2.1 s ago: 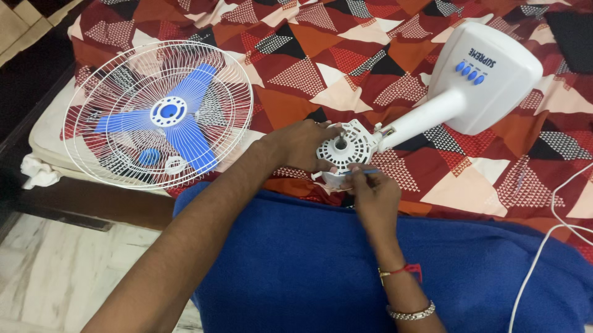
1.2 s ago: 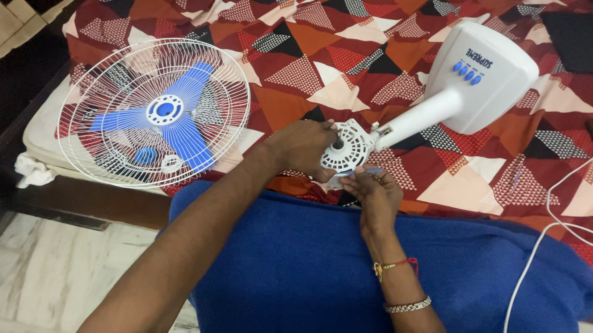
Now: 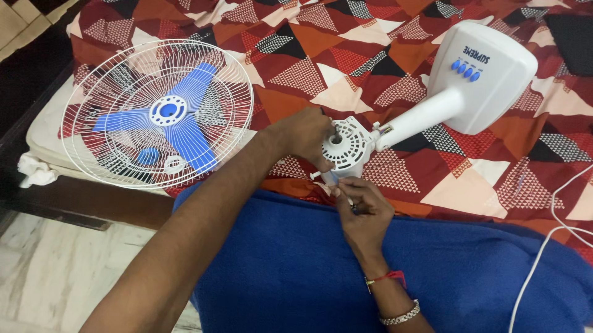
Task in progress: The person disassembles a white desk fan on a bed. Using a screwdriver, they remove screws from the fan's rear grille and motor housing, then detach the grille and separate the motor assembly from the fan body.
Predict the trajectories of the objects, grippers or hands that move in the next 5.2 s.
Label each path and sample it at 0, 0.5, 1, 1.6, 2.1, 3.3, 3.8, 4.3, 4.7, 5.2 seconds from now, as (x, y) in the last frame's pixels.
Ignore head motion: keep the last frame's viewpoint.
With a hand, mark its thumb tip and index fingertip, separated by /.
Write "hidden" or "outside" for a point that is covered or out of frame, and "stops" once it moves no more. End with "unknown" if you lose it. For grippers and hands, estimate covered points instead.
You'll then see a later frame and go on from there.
small blue screwdriver: (343, 190) (338, 183) (333, 184) (332, 185) (329, 194) (326, 192) (323, 188) (329, 186) (328, 182) (328, 181)
right hand: (337, 192)/(338, 188) (339, 189)/(345, 183) (334, 189)/(338, 182) (332, 187)/(334, 181) (331, 189)/(330, 187) (328, 185)/(331, 185) (321, 194)/(324, 196) (330, 184)/(329, 182) (329, 179)/(328, 182) (329, 178)/(327, 180)

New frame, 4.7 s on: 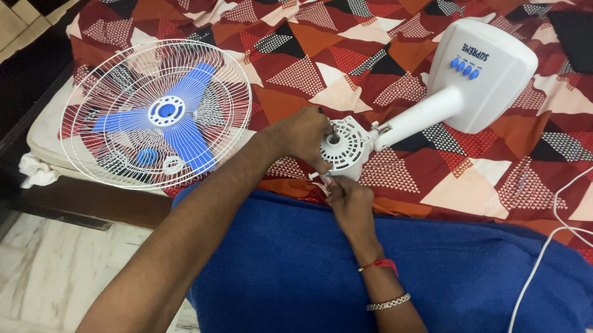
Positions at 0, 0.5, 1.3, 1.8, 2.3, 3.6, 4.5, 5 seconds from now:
small blue screwdriver: (328, 182) (328, 181) (331, 187) (331, 186) (329, 198) (335, 181) (327, 182) (328, 182)
left hand: (324, 168)/(319, 142) (324, 167)/(322, 141) (325, 168)/(324, 143) (324, 169)/(324, 143) (326, 172)/(327, 145) (330, 172)/(327, 130) (325, 167)/(319, 143) (324, 166)/(317, 145)

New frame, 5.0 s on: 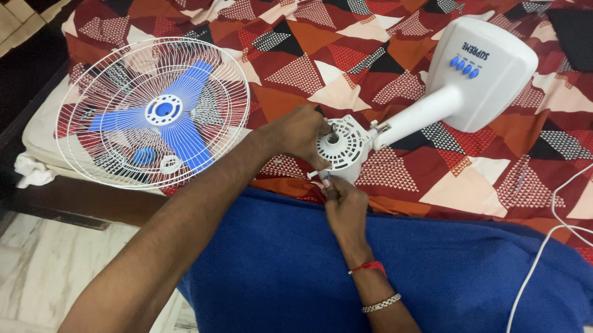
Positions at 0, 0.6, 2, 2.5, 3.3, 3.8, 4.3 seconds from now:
small blue screwdriver: (326, 181) (329, 185) (326, 197) (344, 173) (347, 182) (349, 168) (351, 160)
left hand: (322, 165)/(316, 144) (328, 164)/(320, 141) (325, 167)/(321, 141) (318, 164)/(325, 137) (319, 166)/(323, 141) (318, 167)/(326, 142) (315, 183)/(325, 132)
right hand: (328, 180)/(326, 179) (328, 182)/(326, 180) (326, 182)/(321, 187) (342, 174)/(339, 165) (335, 181)/(335, 170) (338, 169)/(340, 165) (336, 163)/(336, 157)

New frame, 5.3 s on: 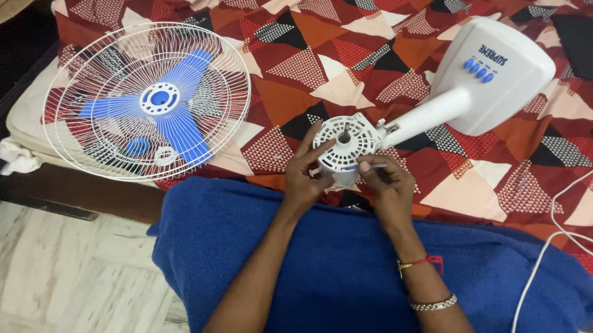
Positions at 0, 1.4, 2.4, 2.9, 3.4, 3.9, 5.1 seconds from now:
white desk fan body: (433, 112) (427, 113) (426, 113) (426, 112) (426, 112) (426, 112) (412, 99)
small blue screwdriver: (363, 166) (359, 174) (357, 173) (356, 174) (355, 173) (355, 171) (365, 147)
left hand: (333, 176)/(336, 140) (332, 171)/(336, 125) (325, 170)/(349, 116) (324, 169)/(342, 132) (319, 173)/(338, 134) (322, 172)/(336, 132) (325, 170)/(328, 138)
right hand: (363, 165)/(359, 160) (364, 172)/(359, 166) (361, 172)/(357, 166) (359, 172)/(354, 165) (358, 171)/(355, 164) (357, 171)/(353, 163) (370, 142)/(370, 127)

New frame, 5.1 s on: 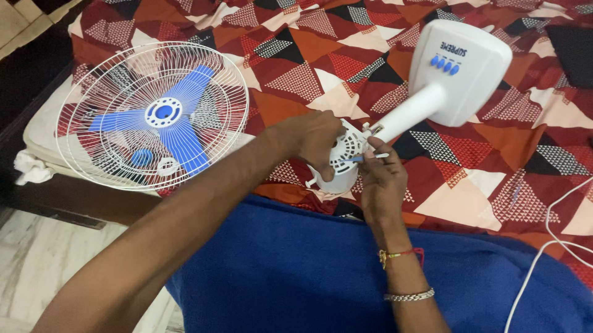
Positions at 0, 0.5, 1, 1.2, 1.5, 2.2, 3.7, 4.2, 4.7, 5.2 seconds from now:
small blue screwdriver: (365, 157) (364, 189) (343, 194) (343, 193) (339, 192) (337, 192) (336, 201) (339, 194) (335, 204) (340, 193)
left hand: (326, 179)/(329, 149) (328, 176)/(331, 146) (326, 175)/(331, 147) (327, 175)/(331, 147) (327, 176)/(333, 147) (327, 174)/(330, 149) (333, 172)/(333, 148) (330, 174)/(330, 148) (333, 176)/(336, 147) (326, 170)/(337, 136)
right hand: (370, 153)/(370, 139) (363, 187)/(366, 179) (343, 195)/(346, 188) (344, 194)/(344, 190) (341, 191)/(340, 189) (338, 189)/(338, 189) (338, 190)/(335, 192) (335, 188)/(340, 190) (334, 188)/(338, 189) (349, 188)/(334, 188)

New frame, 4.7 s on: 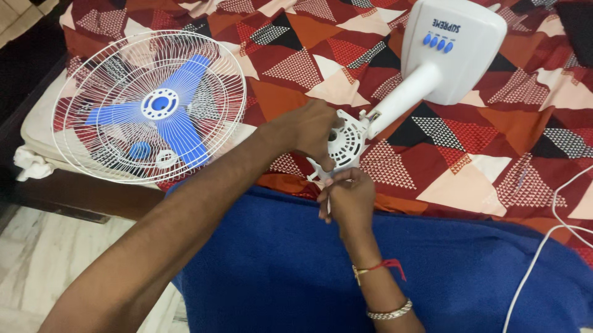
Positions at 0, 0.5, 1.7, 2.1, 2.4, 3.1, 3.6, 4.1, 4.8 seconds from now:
small blue screwdriver: (329, 195) (335, 184) (330, 177) (331, 171) (332, 173) (331, 177) (336, 187) (337, 183) hidden
left hand: (326, 167)/(329, 136) (319, 161)/(330, 125) (320, 159)/(324, 133) (322, 156)/(324, 134) (325, 156)/(322, 135) (324, 161)/(321, 139) (324, 164)/(323, 136) (315, 153)/(317, 130) (322, 174)/(330, 136)
right hand: (328, 179)/(333, 180) (344, 179)/(329, 179) (327, 174)/(331, 170) (330, 173)/(333, 170) (331, 173)/(335, 169) (332, 174)/(334, 174) (341, 174)/(335, 174) (334, 178)/(334, 180) (357, 179)/(340, 168)

